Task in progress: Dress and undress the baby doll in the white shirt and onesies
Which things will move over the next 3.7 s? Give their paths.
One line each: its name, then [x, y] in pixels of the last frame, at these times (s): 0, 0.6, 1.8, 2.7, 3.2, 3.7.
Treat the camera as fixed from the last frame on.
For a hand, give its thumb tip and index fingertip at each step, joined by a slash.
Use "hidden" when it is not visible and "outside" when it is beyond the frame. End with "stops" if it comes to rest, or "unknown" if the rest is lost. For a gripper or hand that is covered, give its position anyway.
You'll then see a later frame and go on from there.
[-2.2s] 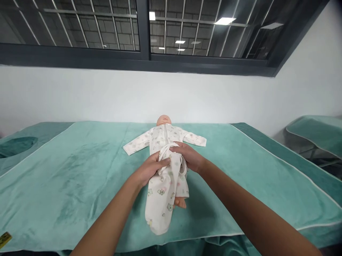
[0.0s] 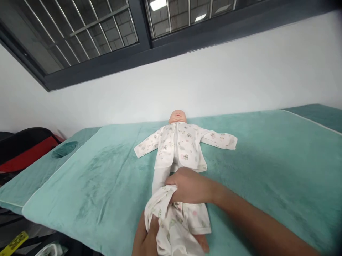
white patterned baby pants: [175, 217] [170, 192] [179, 191] [179, 190] [177, 177] [180, 170]
baby doll: [178, 162] [177, 145] stops
left hand: [155, 212]/[154, 202] [155, 161]/[155, 160] [135, 153]/[135, 153] [159, 169]/[156, 169] [159, 144]/[156, 148] [165, 138]/[164, 140]
right hand: [170, 199]/[178, 199] [172, 181]/[166, 178] [211, 132]/[213, 132] [192, 178]/[199, 176] [190, 141]/[194, 146] [188, 132]/[190, 136]

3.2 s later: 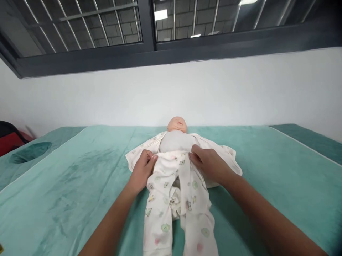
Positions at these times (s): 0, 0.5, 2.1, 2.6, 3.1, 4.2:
white patterned baby pants: [177, 196] [179, 186] [181, 182] [180, 179] [181, 178] [182, 176]
baby doll: [176, 151] [176, 151] [176, 151] [178, 141] stops
left hand: [157, 154]/[153, 159] [163, 147]/[161, 150] [162, 152]/[164, 153] [156, 167]/[166, 156] [159, 162]/[166, 157] [165, 148]/[166, 151]
right hand: [192, 154]/[196, 160] [189, 143]/[190, 147] [196, 152]/[200, 158] [198, 162]/[192, 158] [195, 156]/[195, 158] [192, 153]/[192, 146]

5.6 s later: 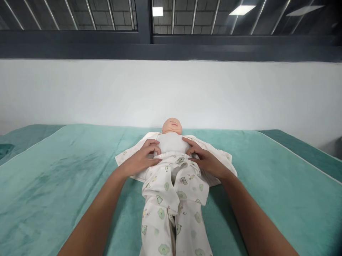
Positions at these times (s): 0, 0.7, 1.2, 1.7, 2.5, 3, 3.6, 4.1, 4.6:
white patterned baby pants: [174, 197] [174, 184] [175, 180] [174, 191] [175, 190] stops
left hand: [161, 158]/[159, 158] [159, 136]/[157, 139] [156, 135]/[156, 139] [154, 149]/[160, 142] [162, 161]/[163, 160] [158, 155]/[164, 156] [162, 156]/[162, 152] [160, 154]/[159, 153] [158, 153]/[160, 151]
right hand: [188, 158]/[189, 159] [184, 136]/[186, 138] [183, 135]/[185, 140] [193, 149]/[189, 143] [191, 160]/[184, 157] [190, 158]/[186, 153] [188, 157]/[186, 157] stops

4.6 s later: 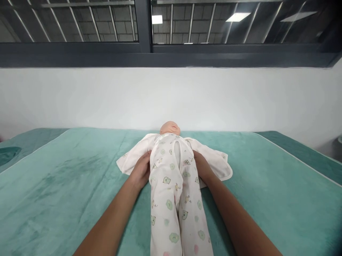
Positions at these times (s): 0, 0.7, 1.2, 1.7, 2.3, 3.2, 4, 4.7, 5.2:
white patterned baby pants: [176, 188] [173, 188] [174, 187] [172, 174] [172, 180] [170, 180] [169, 184] [171, 190] [171, 190]
left hand: [158, 153]/[160, 151] [157, 155]/[158, 154] [153, 163]/[150, 159] outside/[152, 249] outside outside outside [148, 231]/[153, 221] [160, 146]/[160, 140]
right hand: [186, 159]/[182, 156] [187, 158]/[183, 155] [194, 164]/[192, 166] outside outside outside outside outside [178, 149]/[175, 140]

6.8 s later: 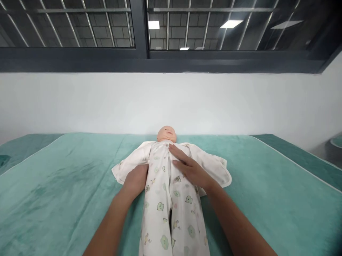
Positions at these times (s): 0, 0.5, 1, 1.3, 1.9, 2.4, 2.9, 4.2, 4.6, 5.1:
white patterned baby pants: [170, 193] [169, 194] [169, 194] [167, 197] [157, 209] stops
white patterned baby shirt: [171, 161] [171, 161] [171, 162] [173, 164] [172, 169] [170, 168] [171, 168] [166, 167] stops
left hand: [151, 173]/[153, 175] [154, 174]/[159, 178] [157, 176]/[161, 176] [154, 175]/[160, 175] [127, 158]/[127, 158] [131, 155]/[131, 158] [165, 161]/[165, 167] [139, 188]/[140, 194] [138, 205]/[137, 220] [143, 194]/[151, 187]
right hand: [176, 161]/[171, 149] [187, 193]/[176, 186] [188, 195]/[175, 191] [189, 210]/[186, 199] [208, 168]/[218, 177] [164, 164]/[166, 165] [174, 152]/[174, 153] [169, 140]/[170, 142] [167, 141]/[169, 143] [167, 141]/[166, 139]

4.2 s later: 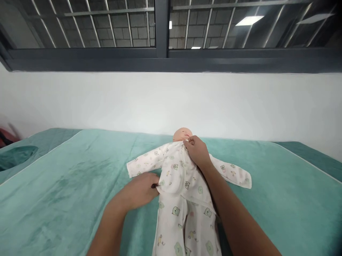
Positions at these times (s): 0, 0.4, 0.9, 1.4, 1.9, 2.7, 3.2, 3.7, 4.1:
left hand: [158, 190]/[159, 197] [158, 209]/[157, 224] [164, 197]/[171, 191] [175, 207]/[181, 198] [182, 198]/[189, 200] [183, 204]/[183, 214] [154, 171]/[153, 173] [138, 168]/[135, 165] [146, 163]/[144, 158]
right hand: [186, 142]/[188, 144] [184, 144]/[186, 146] [184, 144]/[183, 141] [185, 142]/[183, 142] [182, 141]/[186, 147] [183, 142]/[188, 148] [189, 156]/[192, 161] [203, 151]/[206, 161] [215, 148]/[215, 157]

